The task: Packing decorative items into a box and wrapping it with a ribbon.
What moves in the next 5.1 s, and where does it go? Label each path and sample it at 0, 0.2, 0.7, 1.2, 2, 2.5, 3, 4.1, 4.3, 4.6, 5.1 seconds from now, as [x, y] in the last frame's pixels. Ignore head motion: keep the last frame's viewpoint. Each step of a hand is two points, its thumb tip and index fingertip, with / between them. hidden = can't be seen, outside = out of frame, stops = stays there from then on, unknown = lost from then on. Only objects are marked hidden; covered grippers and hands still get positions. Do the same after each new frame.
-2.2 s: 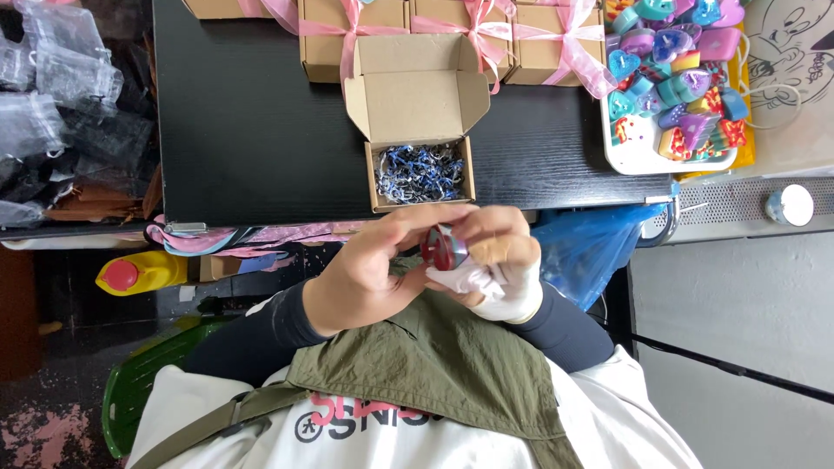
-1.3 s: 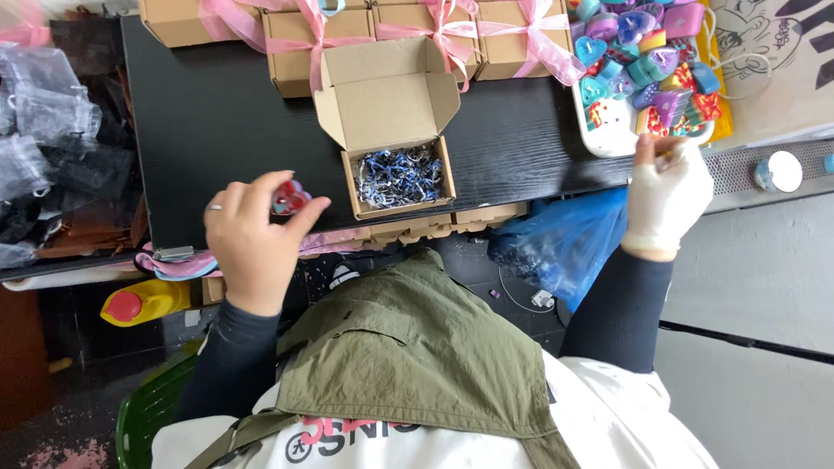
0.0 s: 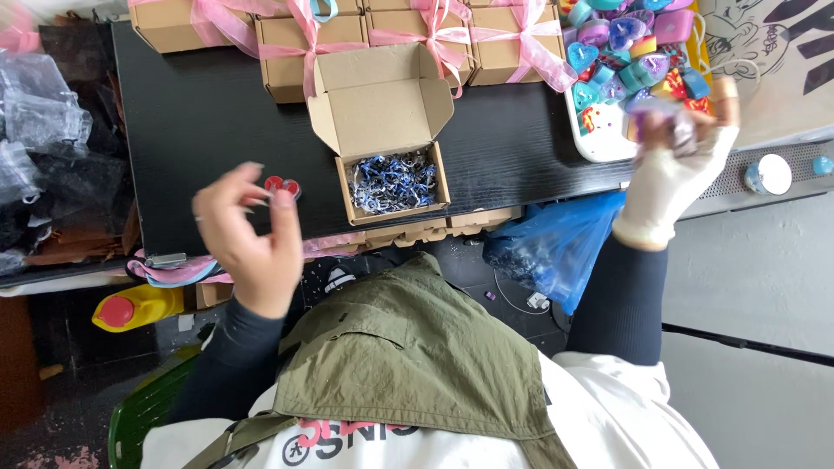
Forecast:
purple tree-shaped soap: [655, 120] [510, 209] [433, 276] [392, 240] [424, 263] [422, 270] [251, 204] [221, 196] stops
purple heart-shaped soap: hidden hidden hidden hidden hidden hidden hidden [638, 44] [638, 44] [638, 44] [560, 112]
pale pink wiping cloth: [683, 133] [551, 189] [476, 216] [425, 220] [430, 228] [455, 261] [560, 195] [623, 105] [624, 106] [623, 93] [563, 153]
left hand: [281, 188]/[252, 167] [396, 232]/[416, 215] [424, 260]/[458, 234] [424, 258]/[402, 189] [442, 277]/[436, 236] [438, 286]/[437, 250] [293, 207]/[232, 180] [254, 203]/[200, 169] [253, 203]/[199, 169] [255, 204]/[202, 169] [235, 210]/[225, 202]
right hand: [649, 118]/[725, 82] [519, 211]/[531, 137] [461, 227]/[453, 201] [426, 223]/[429, 192] [440, 293]/[435, 188] [445, 267]/[419, 214] [568, 164]/[577, 131] [635, 81]/[685, 23] [635, 81]/[686, 19] [621, 71]/[668, 6] [579, 122]/[626, 59]

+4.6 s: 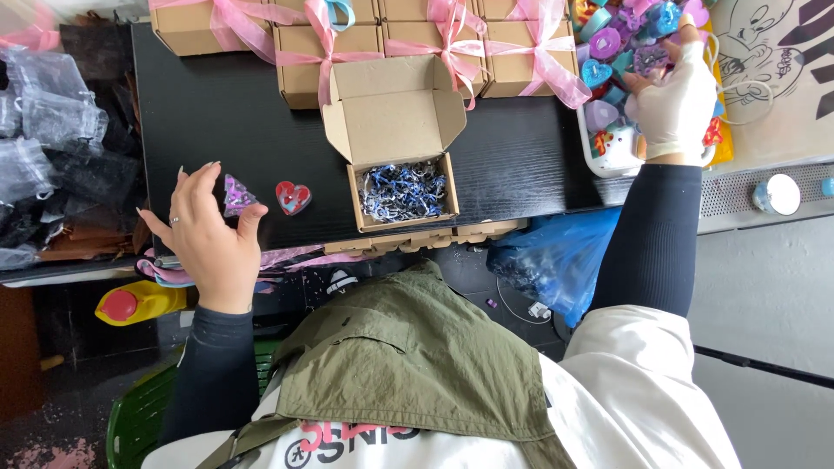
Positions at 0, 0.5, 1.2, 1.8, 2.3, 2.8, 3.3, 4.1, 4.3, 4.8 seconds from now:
purple heart-shaped soap: [650, 60] [571, 125] [425, 278] [404, 259] [377, 227] [430, 253] [440, 268] [331, 226] [334, 216] [335, 201]
pale pink wiping cloth: [632, 107] [572, 165] [468, 239] [424, 242] [414, 256] [418, 254] [453, 289] [534, 162] [514, 165] [554, 124]
left hand: [267, 204]/[215, 169] [248, 210]/[238, 202] [406, 272]/[434, 238] [388, 266]/[398, 202] [385, 257]/[375, 205] [437, 271]/[440, 234] [427, 283]/[447, 249] [342, 236]/[324, 213] [340, 224]/[325, 203] [331, 235]/[317, 205]
right hand: [630, 85]/[680, 24] [590, 135]/[639, 77] [462, 279]/[453, 198] [421, 268]/[422, 210] [440, 228]/[406, 223] [456, 252]/[416, 189] [459, 269]/[415, 219] [550, 183]/[542, 154] [498, 184]/[519, 164] [534, 152]/[556, 129]

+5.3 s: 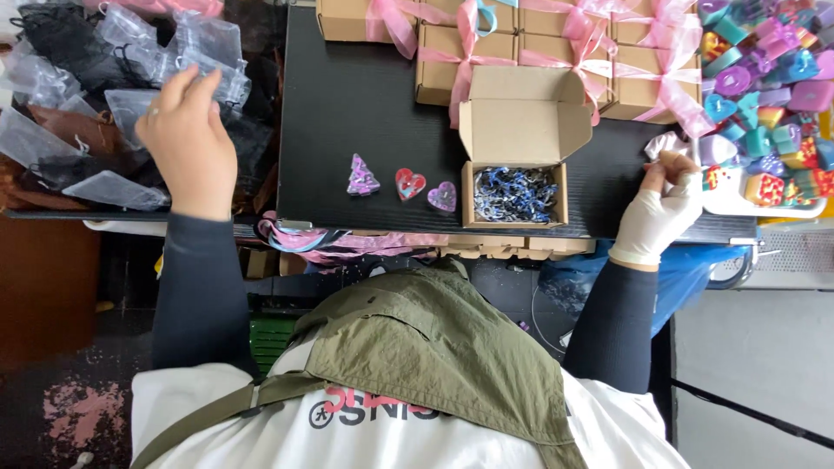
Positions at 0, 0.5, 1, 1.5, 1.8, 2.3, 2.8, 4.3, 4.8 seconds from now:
black organza pouch: hidden hidden hidden hidden hidden hidden hidden [312, 123] [459, 231]
sheer silver organza pouch: [215, 81] [203, 73] [196, 29] [176, 50] [197, 28] stops
bunch of black organza pouches: hidden hidden hidden hidden [233, 71] [159, 30] hidden hidden hidden
left hand: [211, 110]/[217, 81] [241, 104]/[233, 88] [169, 37]/[162, 23] [236, 89]/[254, 79] [237, 75]/[234, 69] [174, 54]/outside [252, 144]/[220, 106] [293, 118]/[281, 137] [463, 210]/[437, 198]
right hand: [658, 165]/[663, 156] [653, 164]/[654, 154] [644, 152]/[645, 142] [642, 153]/[642, 144] [639, 155]/[640, 146] [636, 155]/[635, 147] [628, 153]/[626, 147] [612, 164]/[630, 160] [480, 228]/[486, 168]

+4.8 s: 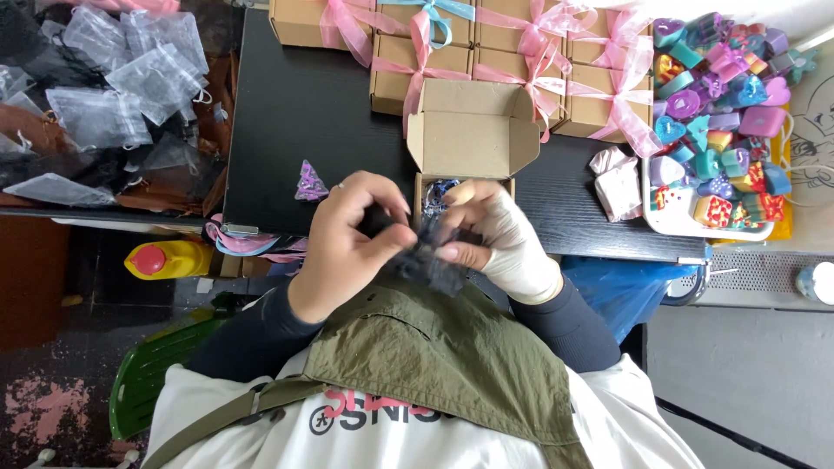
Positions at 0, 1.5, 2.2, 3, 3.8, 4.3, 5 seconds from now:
purple heart-shaped soap: [398, 210] [398, 210] [398, 210] [457, 250] [439, 257] [438, 285] [417, 278]
black organza pouch: [424, 261] [435, 296] [360, 261] [404, 254] [430, 258] [439, 270] [425, 267]
left hand: [427, 243]/[402, 228] [432, 260]/[422, 245] [390, 293]/[386, 261] [412, 262]/[400, 239] [451, 285]/[437, 246] [442, 272]/[448, 248] [406, 213]/[426, 216]
right hand: [445, 257]/[452, 199] [465, 277]/[489, 253] [392, 239]/[382, 190] [445, 290]/[461, 206] [428, 290]/[442, 249] [458, 275]/[479, 265] [454, 292]/[471, 257]

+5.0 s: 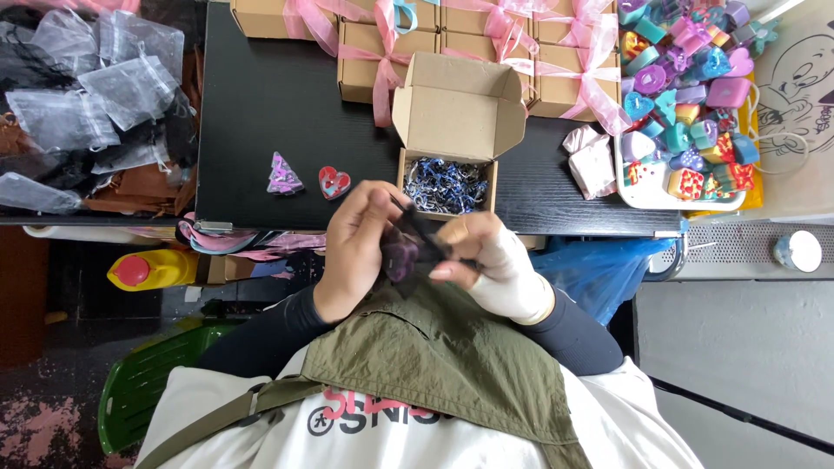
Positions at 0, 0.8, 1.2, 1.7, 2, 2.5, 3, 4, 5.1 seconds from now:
red heart-shaped soap: [334, 182] [334, 182] [334, 182] [334, 182] [334, 182] [334, 182] [334, 182] [427, 222] [499, 195]
purple heart-shaped soap: [399, 259] [446, 214] [481, 196] [485, 196] [470, 189] stops
black organza pouch: [408, 250] [454, 208] [472, 191] [471, 195] [464, 197] [469, 194] [463, 190] stops
left hand: [386, 197]/[407, 200] [378, 197]/[392, 183] [424, 227]/[437, 217] [417, 227]/[433, 220] [417, 226]/[432, 218] [463, 203]/[465, 181] [430, 198]/[416, 182] [433, 248]/[423, 192] [455, 254]/[451, 207]
right hand: [438, 274]/[453, 237] [464, 205]/[490, 169] [487, 179]/[482, 145] [481, 181]/[458, 163] [466, 190]/[447, 174] [492, 189]/[492, 173] [497, 204]/[503, 188] [456, 244]/[461, 175] [510, 219]/[524, 162]

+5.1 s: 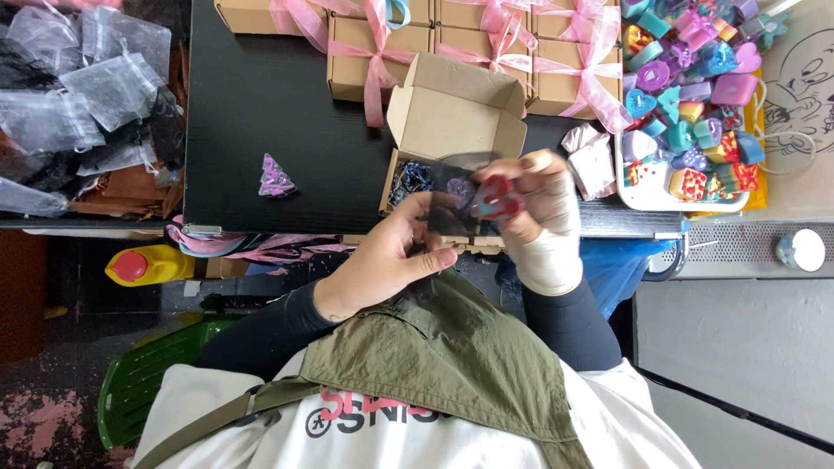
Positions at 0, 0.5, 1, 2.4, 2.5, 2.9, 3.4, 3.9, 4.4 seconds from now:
red heart-shaped soap: [496, 199] [494, 214] [510, 214] [468, 231] [462, 233] [463, 224] [458, 234] [467, 231] [441, 225]
black organza pouch: [455, 198] [454, 216] [420, 199] [417, 218] [419, 215] [407, 217] [415, 221] [420, 233] [422, 233]
left hand: [452, 258]/[449, 209] [423, 225]/[443, 186] [436, 225]/[432, 219] [400, 187]/[430, 218] [395, 190]/[429, 222] [411, 213]/[417, 222] [432, 233]/[429, 221] [436, 243]/[457, 250] [420, 219]/[452, 226]
right hand: [508, 223]/[522, 164] [514, 240]/[537, 191] [506, 247]/[550, 187] [458, 260]/[507, 238] [456, 263]/[508, 238] [451, 259]/[503, 232] [457, 255]/[497, 225] [476, 247]/[478, 224] [432, 276]/[456, 217]

